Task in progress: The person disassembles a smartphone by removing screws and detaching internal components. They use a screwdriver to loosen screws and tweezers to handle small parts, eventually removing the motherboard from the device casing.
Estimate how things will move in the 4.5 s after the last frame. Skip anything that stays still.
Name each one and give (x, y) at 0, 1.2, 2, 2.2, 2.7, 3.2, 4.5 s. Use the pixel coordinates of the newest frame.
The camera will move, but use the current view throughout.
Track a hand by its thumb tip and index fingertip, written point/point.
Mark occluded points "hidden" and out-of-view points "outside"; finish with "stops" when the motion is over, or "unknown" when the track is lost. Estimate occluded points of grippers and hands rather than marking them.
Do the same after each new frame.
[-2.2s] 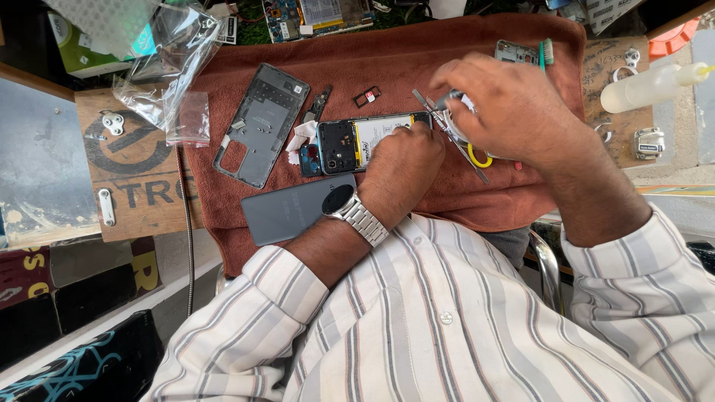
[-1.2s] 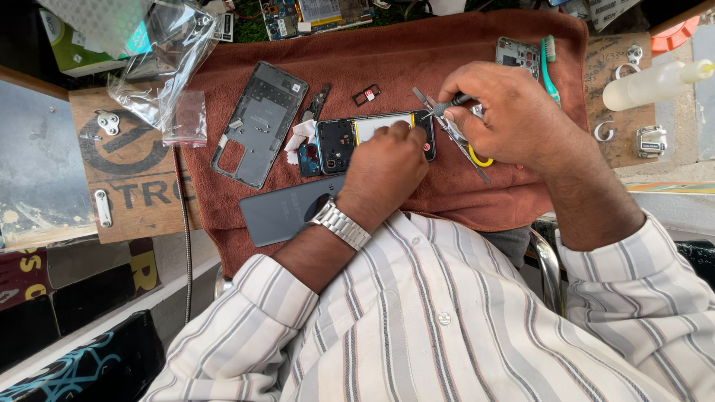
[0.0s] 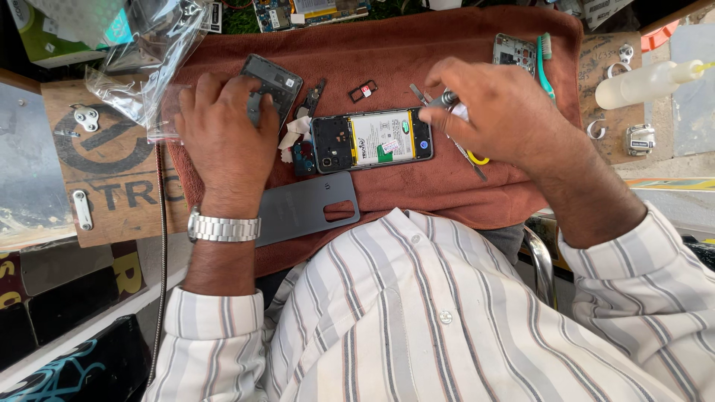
silver precision screwdriver: (444, 100) (438, 97) (439, 101) (440, 100) (463, 89) (469, 113) (431, 90)
left hand: (264, 100)/(250, 89) (425, 152)/(422, 154) (425, 154)/(423, 154) (417, 161)/(415, 158) (415, 160)/(413, 150) (419, 144)/(414, 129) (416, 156)/(414, 147)
right hand: (425, 115)/(434, 87) (424, 106)/(432, 80) (430, 105)/(426, 84) (429, 103)/(435, 86) (459, 96)/(463, 79) (466, 112)/(470, 99) (423, 87)/(435, 79)

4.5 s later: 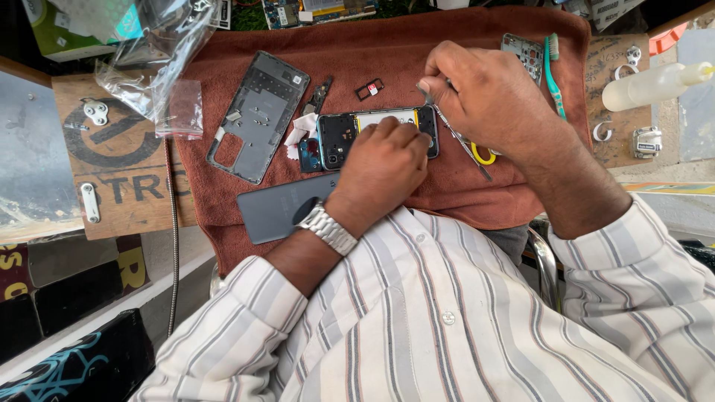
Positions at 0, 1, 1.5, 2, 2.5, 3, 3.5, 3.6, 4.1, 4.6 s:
silver precision screwdriver: (438, 90) (439, 98) (460, 89) (485, 123) (477, 130) (479, 129) stops
left hand: (422, 156)/(419, 147) (421, 160)/(420, 155) (420, 165)/(420, 158) (425, 152)/(419, 132) (421, 154)/(417, 145) (275, 95)/(260, 102) (274, 109)/(255, 104) (278, 105)/(258, 93) (400, 144)/(407, 129) (423, 140)/(429, 133)
right hand: (431, 88)/(442, 80) (423, 103)/(438, 84) (453, 97)/(463, 81) (479, 124)/(489, 109) (472, 133)/(483, 119) stops

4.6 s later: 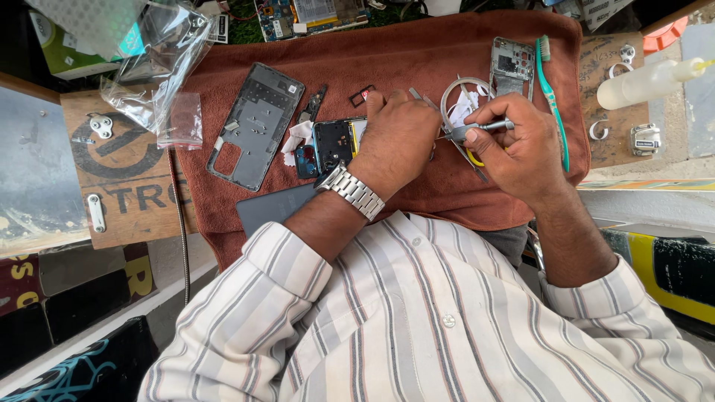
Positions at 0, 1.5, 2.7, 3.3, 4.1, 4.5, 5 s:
silver precision screwdriver: (477, 131) (433, 152) (492, 147) (468, 157) stops
left hand: (418, 141)/(424, 133) (312, 119)/(306, 111) (422, 160)/(418, 154) (425, 164)/(421, 164) (432, 162)/(432, 165) (433, 162)/(431, 163) (431, 155)/(430, 150)
right hand: (469, 131)/(481, 119) (458, 161)/(425, 144) (498, 157)/(520, 147) (464, 173)/(484, 173) (471, 181)/(476, 178) stops

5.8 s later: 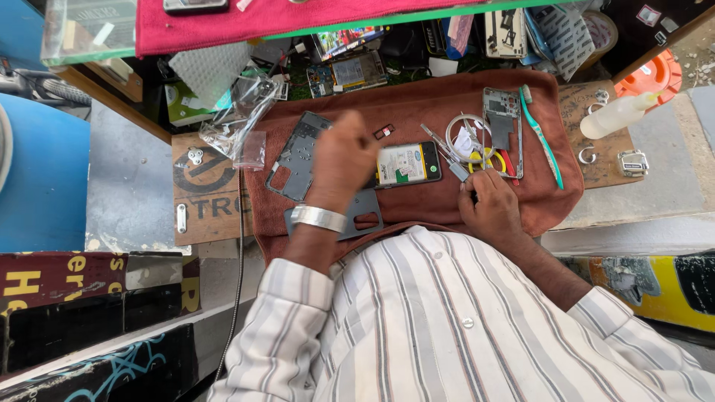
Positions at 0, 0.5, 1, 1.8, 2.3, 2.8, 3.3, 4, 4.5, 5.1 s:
silver precision screwdriver: (459, 173) (453, 164) (448, 157) (444, 154) hidden hidden hidden hidden (422, 124) (422, 124)
opened smartphone with white battery: (397, 165) (397, 165) (396, 160) (409, 102) (416, 104) (424, 119) (428, 123) (435, 131) (446, 146) (446, 168)
left hand: (374, 141)/(359, 137) (361, 143)/(356, 136) (393, 186)/(399, 137) (408, 115)/(412, 101) (426, 119)/(423, 94) (431, 132)/(426, 103) (435, 136)/(430, 108) (438, 143)/(435, 114) (444, 162)/(447, 129) (433, 190)/(452, 151)
right hand: (465, 188)/(469, 189) (466, 185)/(470, 185) (468, 182)/(472, 183) (452, 181)/(467, 179) (448, 162)/(439, 143) (449, 170)/(445, 153) (446, 178)/(446, 159) (451, 179)/(453, 165) (469, 150)/(476, 124) (507, 160)/(495, 133)

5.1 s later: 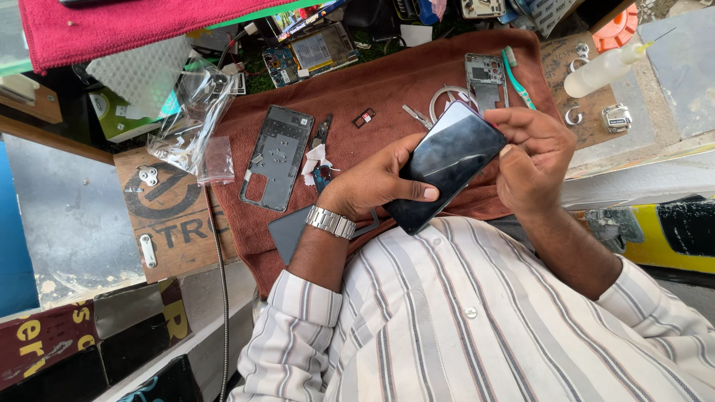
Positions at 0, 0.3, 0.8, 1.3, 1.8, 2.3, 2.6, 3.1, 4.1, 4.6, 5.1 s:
opened smartphone with white battery: (445, 166) (431, 174) (433, 207) (432, 215) (440, 187) (429, 116) (435, 118) (448, 130) (453, 150) (421, 128) (392, 126)
black inner phone frame: hidden hidden hidden hidden hidden hidden hidden hidden hidden (454, 140) (496, 107)
left hand: (438, 198)/(449, 145) (421, 209)/(445, 154) (416, 237)/(451, 197) (417, 240)/(442, 209) (415, 188)/(404, 137) (450, 137)/(409, 91) (450, 145)/(418, 95) (452, 169)/(420, 105) (452, 192)/(443, 126) (416, 145)/(430, 99) (370, 131)/(407, 103)
right hand: (513, 150)/(496, 119) (502, 163)/(502, 113) (495, 211)/(490, 146) (498, 184)/(475, 180) (502, 177)/(459, 155) (455, 173)/(450, 122) (457, 165)/(449, 141) (470, 144)/(468, 147) (504, 113)/(500, 97) (486, 110)/(485, 78) (515, 70)/(509, 51)

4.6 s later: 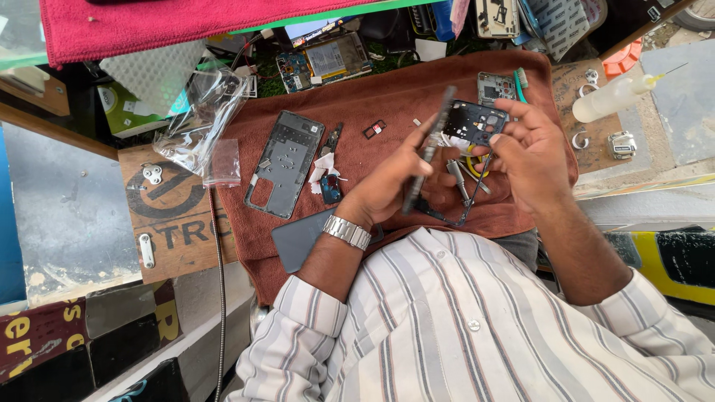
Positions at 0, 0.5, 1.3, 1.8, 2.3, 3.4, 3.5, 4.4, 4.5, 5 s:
silver precision screwdriver: (457, 176) (457, 176) (457, 170) (472, 125) (455, 139) (412, 150) (409, 152) (424, 158) (423, 158) (398, 162)
opened smartphone with white battery: (429, 151) (400, 145) (375, 158) (387, 172) stops
black inner phone frame: (460, 163) (501, 131) (493, 124) stops
left hand: (424, 168)/(440, 121) (378, 149)/(416, 123) (343, 119)/(347, 126) (372, 202)/(376, 141) (371, 205)/(373, 140) (415, 195)/(414, 156) (415, 195)/(416, 156) (417, 176)/(421, 170) (416, 176)/(422, 171) (424, 167)/(422, 162)
right hand: (494, 136)/(495, 105) (523, 97)/(517, 77) (470, 195)/(456, 189) (455, 148)/(501, 108) (440, 166)/(472, 128) (441, 162)/(446, 150) (456, 166)/(452, 152) (445, 168)/(462, 162) (444, 169)/(460, 164) (445, 183)/(428, 160)

